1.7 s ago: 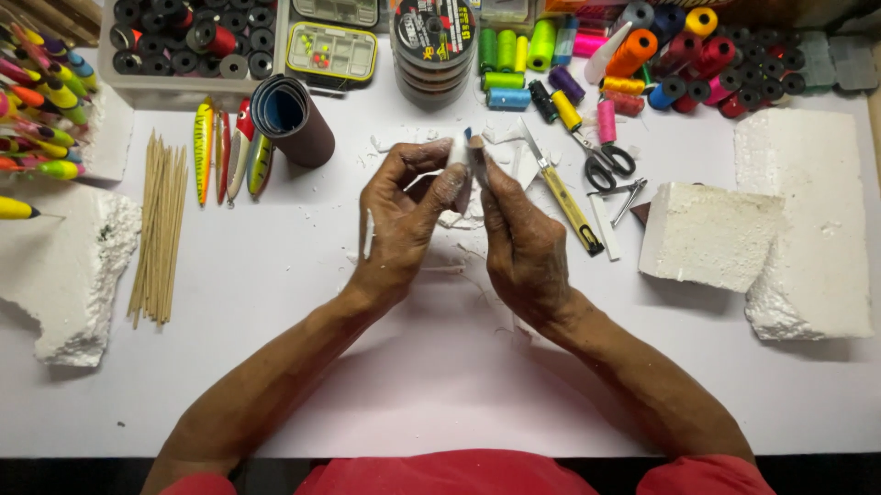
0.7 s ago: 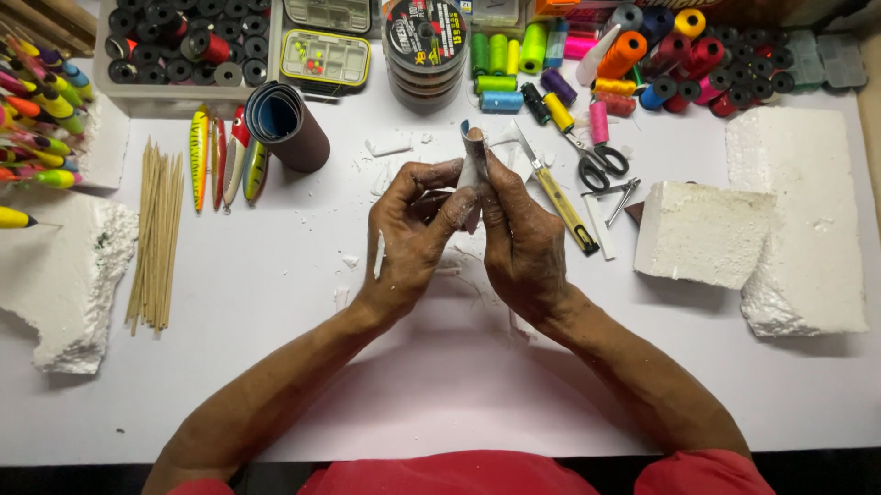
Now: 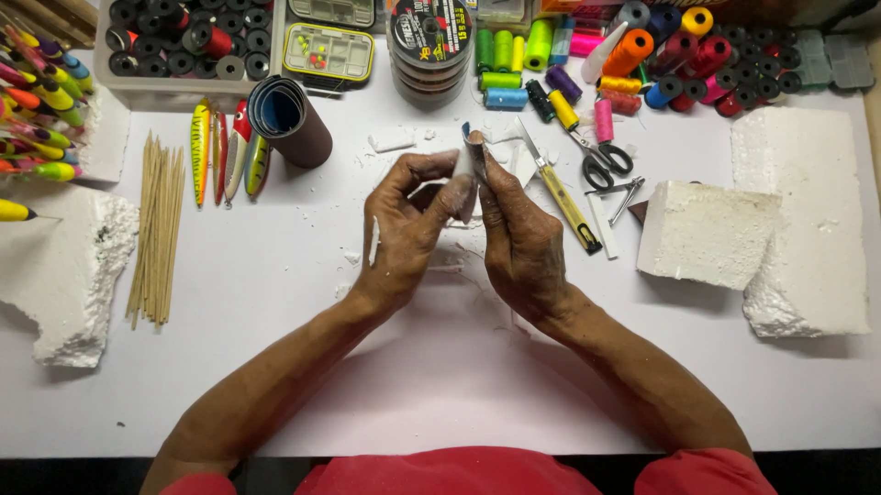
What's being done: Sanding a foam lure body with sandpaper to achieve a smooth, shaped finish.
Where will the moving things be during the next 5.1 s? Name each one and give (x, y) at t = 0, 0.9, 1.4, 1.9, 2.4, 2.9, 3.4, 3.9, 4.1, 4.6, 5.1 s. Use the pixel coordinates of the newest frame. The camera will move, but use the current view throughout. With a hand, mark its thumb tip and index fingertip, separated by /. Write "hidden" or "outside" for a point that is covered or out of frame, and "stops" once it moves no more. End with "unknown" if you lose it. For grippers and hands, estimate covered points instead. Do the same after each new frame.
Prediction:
blue-backed sandpaper piece: (474, 148) (471, 149) (471, 157) (500, 139) (466, 160) (476, 151) (480, 148) (474, 157) (479, 151) stops
left hand: (466, 181)/(460, 165) (461, 175)/(455, 156) (462, 186)/(458, 168) (452, 171)/(456, 144) (458, 176)/(458, 157) (467, 184)/(465, 166) (469, 184)/(463, 160) (457, 170)/(451, 149) (469, 182)/(463, 159) (474, 189)/(469, 162) (472, 191)/(469, 166)
right hand: (490, 186)/(472, 145) (485, 189)/(467, 148) (485, 192)/(471, 150) (524, 182)/(509, 147) (489, 192)/(468, 152) (491, 190)/(473, 154) (493, 182)/(477, 146) (488, 190)/(469, 155) (494, 186)/(474, 151) (489, 186)/(470, 148) (492, 183)/(475, 144)

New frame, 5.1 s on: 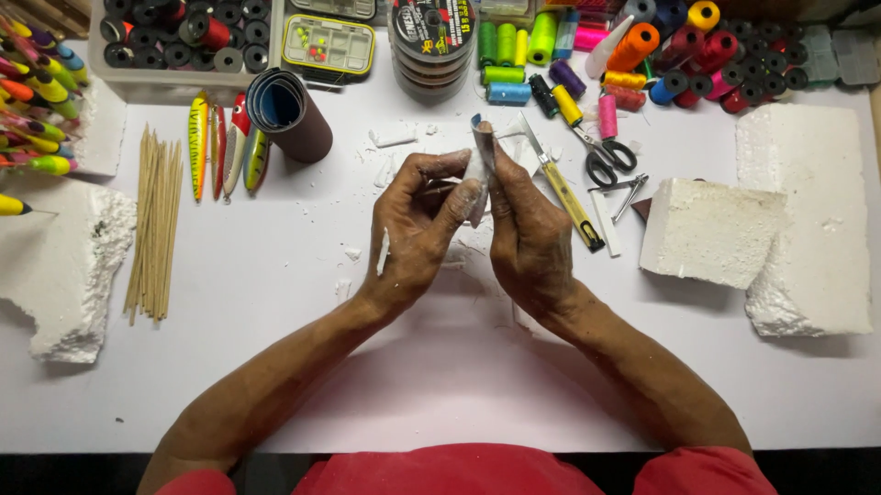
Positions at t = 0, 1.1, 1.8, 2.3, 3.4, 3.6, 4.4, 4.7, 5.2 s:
white foam lure body: (476, 179) (466, 172) (464, 164) (475, 176) (465, 165) (462, 162) (456, 161) (472, 177) (455, 159)
blue-backed sandpaper piece: (483, 142) (478, 154) (476, 149) (484, 145) (477, 140) (476, 143) (471, 146) (513, 124) (471, 144)
left hand: (475, 188)/(471, 162) (461, 175)/(461, 151) (462, 171)/(461, 145) (473, 181)/(471, 155) (470, 175)/(458, 140) (471, 176)/(459, 146) (464, 175)/(446, 148) (474, 181)/(465, 150) (459, 169)/(446, 145)
right hand: (496, 180)/(478, 139) (494, 194)/(474, 152) (487, 194)/(472, 149) (494, 188)/(482, 144) (491, 188)/(477, 144) (489, 194)/(476, 146) (484, 198)/(470, 152) (523, 169)/(512, 123) (483, 203)/(469, 156)

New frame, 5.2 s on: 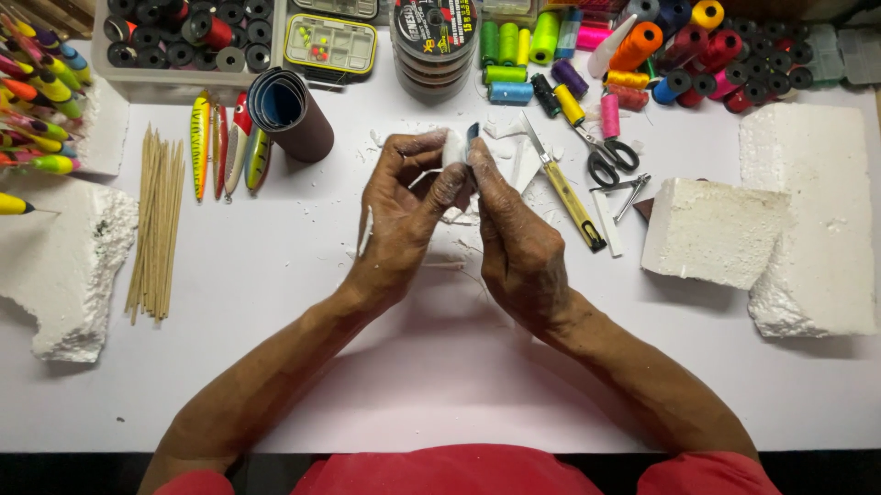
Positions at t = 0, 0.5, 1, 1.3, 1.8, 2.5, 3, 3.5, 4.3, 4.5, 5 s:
white foam lure body: (456, 158) (462, 166) (483, 183) (460, 161) (462, 164) (470, 172) (463, 172) (482, 185) (460, 169) (464, 168) (445, 150)
blue-backed sandpaper piece: (472, 143) (476, 144) (499, 125) (478, 140) (477, 140) (537, 114) (502, 132) (491, 121) (483, 156) (495, 153) (502, 147)
left hand: (460, 168)/(447, 144) (468, 175)/(451, 151) (489, 198)/(474, 163) (465, 175)/(451, 141) (469, 182)/(452, 153) (476, 185)/(462, 148) (461, 174)/(458, 144) (475, 186)/(481, 160) (445, 155)/(457, 123) (400, 127)/(396, 102) (433, 146)/(446, 108)
right hand: (483, 202)/(470, 154) (487, 195)/(476, 146) (509, 166)/(495, 120) (484, 201)/(472, 155) (487, 198)/(477, 148) (545, 165)/(535, 115) (518, 184)/(504, 136) (501, 177)/(487, 130) (465, 200)/(463, 176) (473, 191)/(472, 167) (517, 178)/(555, 111)

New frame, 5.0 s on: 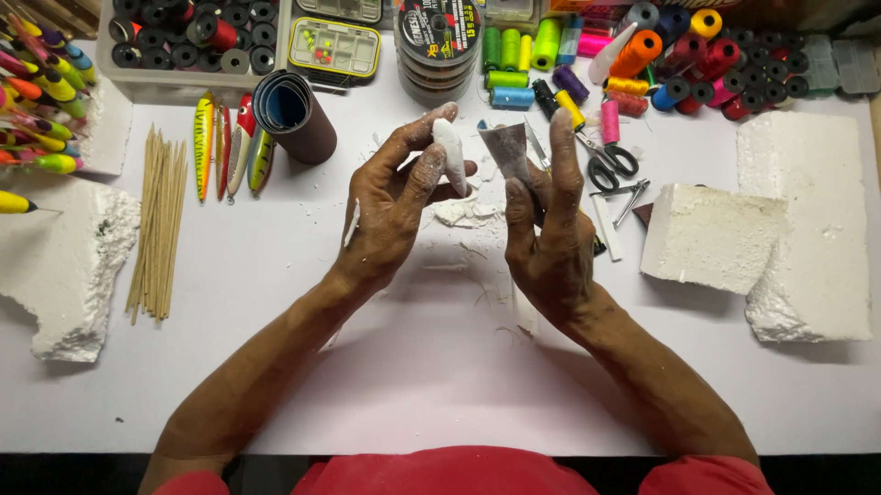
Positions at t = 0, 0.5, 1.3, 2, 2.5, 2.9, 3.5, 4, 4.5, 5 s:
white foam lure body: (450, 154) (469, 170) (467, 169) (483, 183) (462, 186) (462, 183) (469, 187) (454, 203) (460, 188) (454, 216)
blue-backed sandpaper piece: (508, 151) (479, 152) (477, 156) (511, 136) (479, 150) (497, 129) (506, 111) (473, 186) (479, 145) (470, 193)
left hand: (439, 150)/(451, 113) (460, 178)/(469, 146) (459, 177)/(463, 149) (477, 186)/(479, 162) (454, 172)/(476, 170) (449, 164)/(478, 163) (452, 167)/(481, 161) (452, 167)/(478, 156) (448, 170)/(471, 162) (454, 174)/(469, 172)
right hand: (521, 183)/(561, 117) (493, 196)/(476, 158) (491, 195)/(476, 156) (522, 168)/(509, 132) (496, 192)/(472, 166) (519, 174)/(494, 140) (531, 152)/(509, 120) (497, 202)/(464, 183) (513, 169)/(477, 143) (499, 204)/(455, 193)

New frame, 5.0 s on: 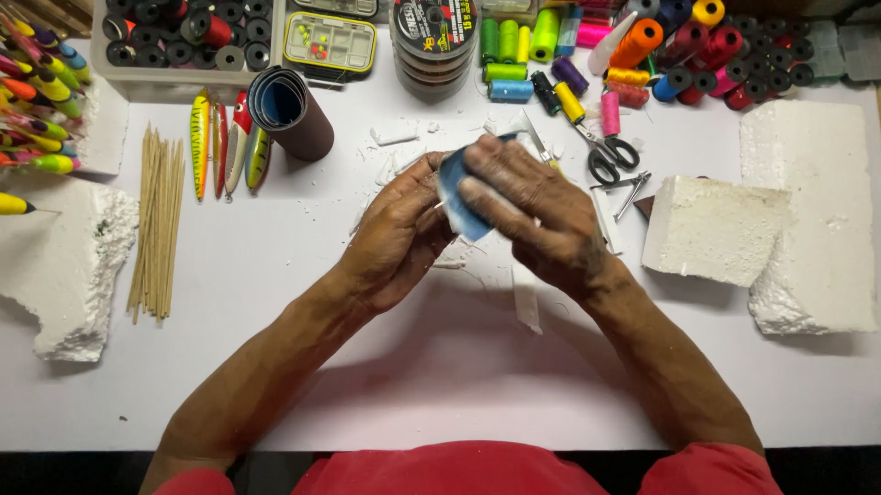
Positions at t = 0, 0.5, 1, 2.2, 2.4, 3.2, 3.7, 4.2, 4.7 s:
white foam lure body: (452, 213) (454, 205) (462, 198) (460, 198) (459, 199) (455, 202) (454, 204) (450, 215) (453, 194)
blue-backed sandpaper piece: (467, 190) (469, 170) (484, 147) (499, 150) (464, 210) (483, 158) (485, 173) (472, 176) (496, 145)
right hand: (496, 200)/(452, 190) (500, 173)/(457, 162) (519, 154)/(480, 135) (534, 151)/(490, 130) (493, 200)/(444, 200) (493, 159)/(483, 136) (491, 175)/(483, 152) (477, 184)/(469, 158) (517, 149)/(497, 124)

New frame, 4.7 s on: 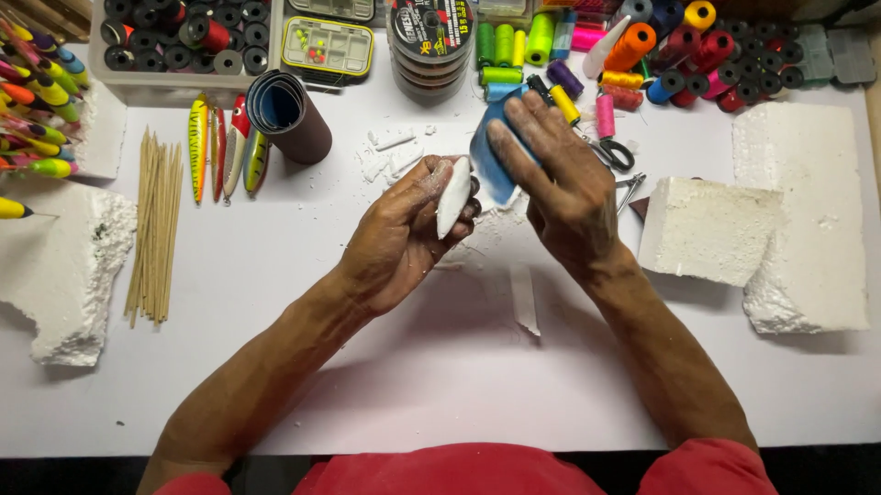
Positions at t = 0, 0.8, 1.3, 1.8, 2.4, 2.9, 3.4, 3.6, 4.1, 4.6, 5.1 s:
white foam lure body: (453, 197) (451, 198) (450, 199) (455, 189) (470, 190) (466, 176) (468, 161) (472, 164) (476, 161) (453, 157) (466, 181)
blue-backed sandpaper piece: (496, 148) (460, 200) (490, 154) (541, 103) (498, 135) (524, 129) (524, 134) (524, 132) (539, 125) (517, 142) (497, 179)
left hand: (448, 169)/(463, 172) (447, 170)/(459, 176) (447, 169)/(463, 164) (446, 167)/(465, 147) (451, 175)/(459, 159) (453, 168)/(460, 131) (434, 158)/(437, 142) (436, 156)/(443, 148) (468, 178)/(463, 149) (437, 159)/(446, 122) (456, 174)/(475, 135)
right hand: (516, 153)/(496, 128) (474, 201)/(449, 185) (515, 154)/(487, 129) (549, 135)/(577, 94) (465, 207)/(470, 150) (482, 191)/(495, 145) (492, 186)/(499, 159) (496, 178)/(495, 159) (509, 172)/(508, 151) (499, 180)/(501, 150) (513, 186)/(489, 164)

